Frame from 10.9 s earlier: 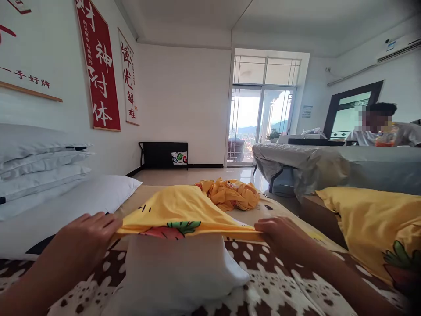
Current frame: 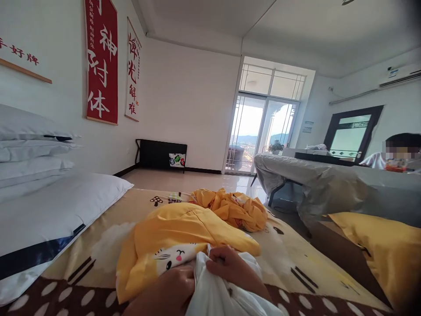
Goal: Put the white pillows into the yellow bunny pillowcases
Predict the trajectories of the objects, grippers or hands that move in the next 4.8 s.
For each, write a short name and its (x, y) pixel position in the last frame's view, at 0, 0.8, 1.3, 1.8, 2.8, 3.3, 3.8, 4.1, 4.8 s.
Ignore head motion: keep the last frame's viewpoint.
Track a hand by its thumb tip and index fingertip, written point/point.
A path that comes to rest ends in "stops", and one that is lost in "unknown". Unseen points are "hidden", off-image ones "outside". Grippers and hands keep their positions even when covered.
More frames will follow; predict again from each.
yellow bunny pillowcase: (179, 237) (183, 230) (187, 231) (188, 230) (178, 224) (180, 225) (183, 227) (185, 219) (183, 218)
white pillow: (224, 291) (201, 285) (204, 282) (204, 281) (206, 280) (224, 279) (236, 271) (235, 268) (233, 267)
left hand: (203, 301)/(208, 308) (178, 249)/(176, 258) (170, 253)/(181, 233) (186, 256)/(183, 268) (172, 241)/(175, 244) (172, 242)/(175, 243) (192, 263)/(201, 253) (171, 261)/(187, 237) (167, 244)/(172, 239)
right hand: (211, 264)/(221, 271) (189, 270)/(189, 283) (181, 280)/(180, 290) unknown

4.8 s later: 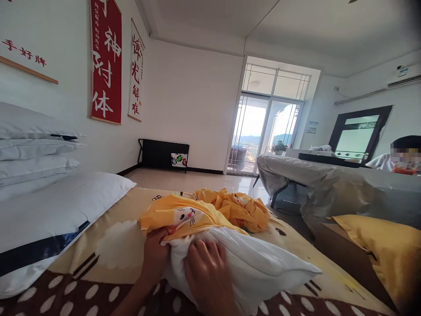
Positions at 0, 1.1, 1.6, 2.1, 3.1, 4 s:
yellow bunny pillowcase: (184, 216) (189, 214) (188, 219) (183, 222) (172, 214) (171, 219)
white pillow: (234, 265) (238, 264) (241, 275) (219, 290) (214, 279) (245, 277)
left hand: (169, 241)/(174, 236) (170, 239)/(174, 229) (164, 245)/(167, 244) (155, 240)/(160, 247) (146, 232)/(147, 242) (171, 245)/(176, 250)
right hand: (189, 259)/(189, 249) (202, 246)/(202, 238) (192, 258)/(190, 248) (167, 287)/(178, 258) (157, 287)/(159, 264) (201, 291)/(193, 255)

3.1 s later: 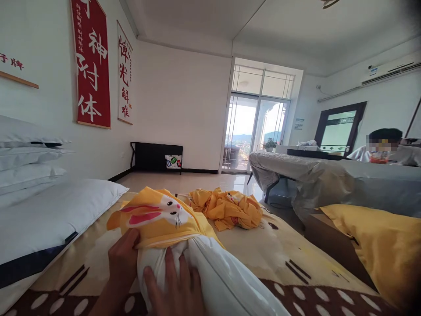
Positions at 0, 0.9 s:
white pillow: (207, 281) (235, 275)
left hand: (136, 239)/(137, 249) (163, 250)/(169, 254)
right hand: (149, 296)/(150, 271) (192, 294)/(184, 258)

